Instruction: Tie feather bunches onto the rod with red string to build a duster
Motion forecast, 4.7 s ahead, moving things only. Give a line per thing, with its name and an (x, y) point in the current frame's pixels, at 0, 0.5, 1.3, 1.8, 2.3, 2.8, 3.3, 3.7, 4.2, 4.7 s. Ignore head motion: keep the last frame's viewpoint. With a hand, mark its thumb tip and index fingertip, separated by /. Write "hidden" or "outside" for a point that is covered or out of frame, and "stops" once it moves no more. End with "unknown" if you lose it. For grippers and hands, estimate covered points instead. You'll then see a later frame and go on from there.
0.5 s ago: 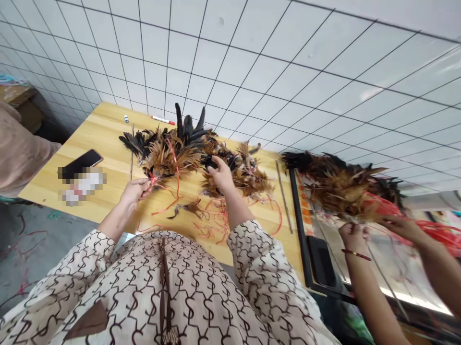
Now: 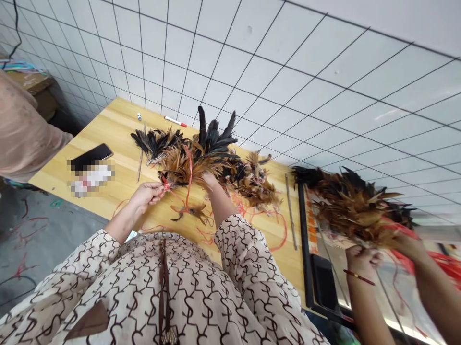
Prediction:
feather duster on rod: (189, 161) (180, 150) (197, 163) (206, 167) (196, 159) (170, 139) (163, 137) (169, 140) (173, 144) (178, 147)
small dark feather bunch: (165, 177) (158, 168) (174, 176) (179, 177) (174, 172) hidden hidden hidden hidden hidden
left hand: (169, 189)/(166, 188) (163, 180)/(160, 179) (177, 186)/(177, 188) (179, 188)/(178, 193) (177, 180)/(174, 187) (163, 161)/(158, 170) (159, 159)/(154, 169) (163, 160)/(158, 168) (166, 165)/(160, 174) (170, 169)/(165, 178)

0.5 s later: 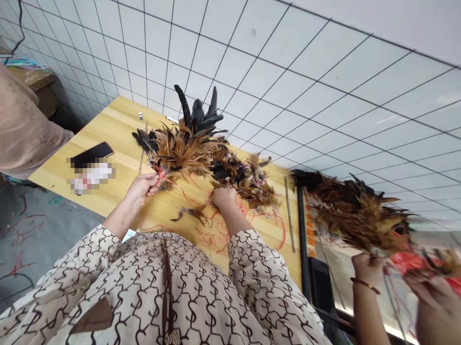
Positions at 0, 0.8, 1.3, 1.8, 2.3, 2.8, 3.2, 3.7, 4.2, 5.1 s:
feather duster on rod: (181, 150) (198, 163) (207, 168) (197, 159) (171, 139) (165, 137) (170, 139) (175, 144) (179, 147) (189, 155)
small dark feather bunch: (159, 168) (175, 176) (180, 178) (175, 172) hidden hidden hidden hidden hidden hidden
small brown feather bunch: hidden hidden hidden hidden (198, 162) (198, 162) (198, 162) (195, 161) (201, 163) (188, 174)
left hand: (164, 179)/(160, 178) (178, 186)/(178, 188) (179, 188)/(178, 194) (178, 180)/(175, 187) (164, 161)/(159, 170) (160, 159)/(154, 168) (164, 160)/(159, 168) (167, 165)/(161, 174) (171, 169)/(165, 178) (178, 173)/(173, 180)
right hand: (210, 195)/(210, 192) (172, 186)/(171, 192) (181, 192)/(177, 196) (177, 185)/(176, 188) (187, 200)/(190, 201) (220, 214)/(223, 222) (232, 198)/(231, 202) (191, 171)/(191, 164) (201, 171)/(200, 170) (171, 180)/(179, 176)

